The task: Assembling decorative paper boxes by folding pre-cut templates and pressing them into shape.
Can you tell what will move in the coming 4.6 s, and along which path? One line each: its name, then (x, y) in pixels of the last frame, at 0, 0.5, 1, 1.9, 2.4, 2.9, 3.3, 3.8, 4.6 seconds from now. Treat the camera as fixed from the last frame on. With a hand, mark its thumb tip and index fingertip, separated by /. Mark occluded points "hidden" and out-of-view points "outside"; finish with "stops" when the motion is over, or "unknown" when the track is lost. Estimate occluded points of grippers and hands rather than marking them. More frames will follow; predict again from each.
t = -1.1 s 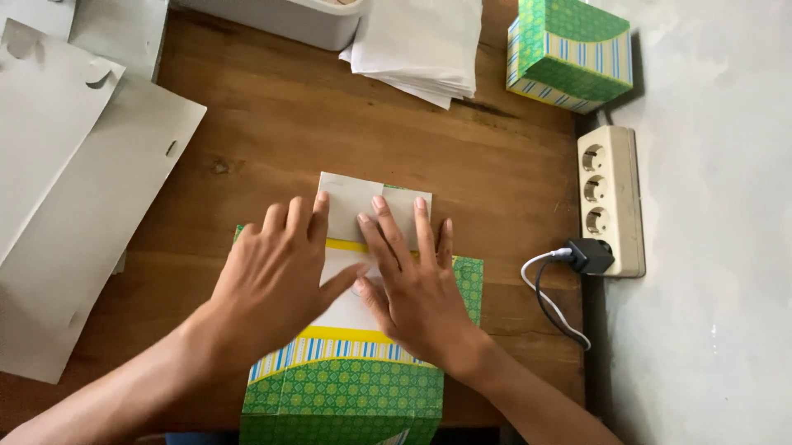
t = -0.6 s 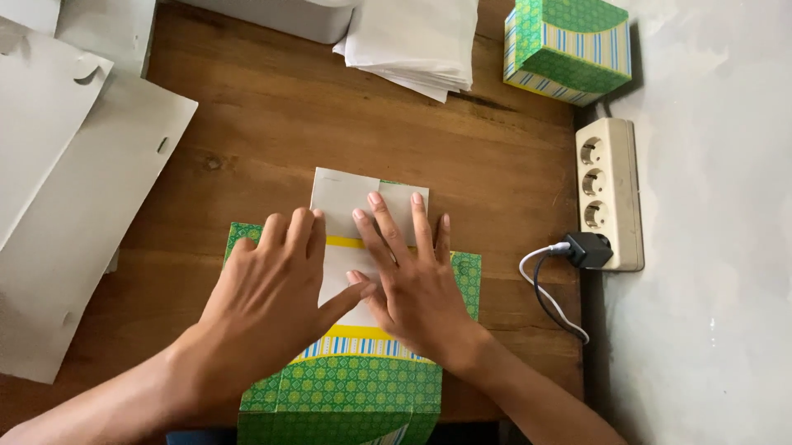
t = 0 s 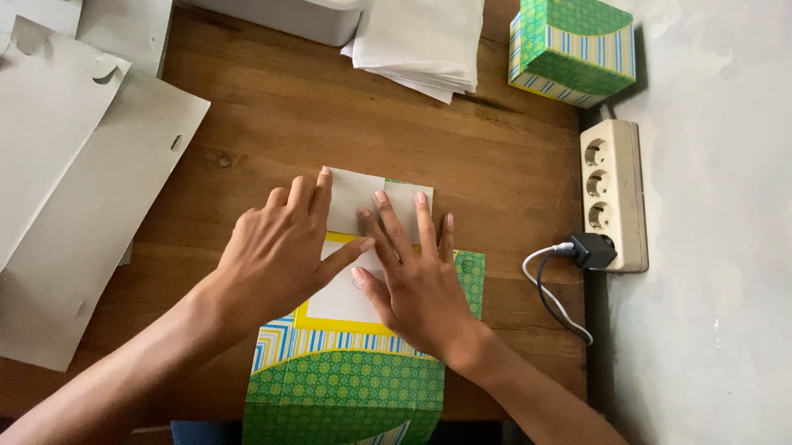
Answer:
left hand: (371, 245)/(326, 170) (372, 280)/(320, 216) (373, 294)/(316, 225) (368, 273)/(312, 200) (329, 244)/(272, 235) (321, 217)/(321, 163) (326, 171)/(315, 167) (330, 185)/(312, 145) (316, 240)/(335, 164)
right hand: (354, 273)/(362, 211) (355, 274)/(362, 214) (353, 274)/(361, 212) (361, 275)/(363, 215) (354, 273)/(362, 214) (352, 273)/(360, 210) (353, 272)/(360, 209) (354, 274)/(361, 208) (421, 224)/(429, 164)

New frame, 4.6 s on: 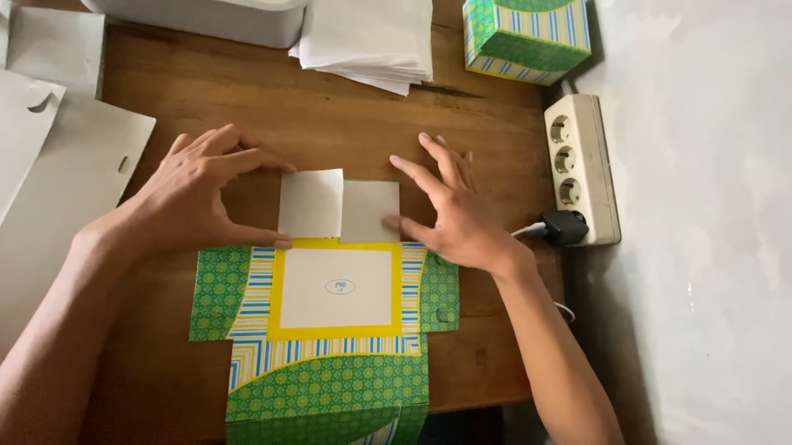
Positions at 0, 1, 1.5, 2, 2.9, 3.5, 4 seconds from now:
green patterned paper box template: (330, 331) (323, 319) (151, 218) (186, 245) (231, 280) (255, 281) (296, 278)
left hand: (284, 252)/(295, 172) (250, 191)/(239, 173) (162, 247)/(117, 194) unknown
right hand: (389, 223)/(392, 162) (416, 193)/(419, 185) (476, 148)/(482, 137) (478, 156)/(456, 148) (416, 220)/(426, 213) (436, 186)/(432, 165) (454, 184)/(467, 186)

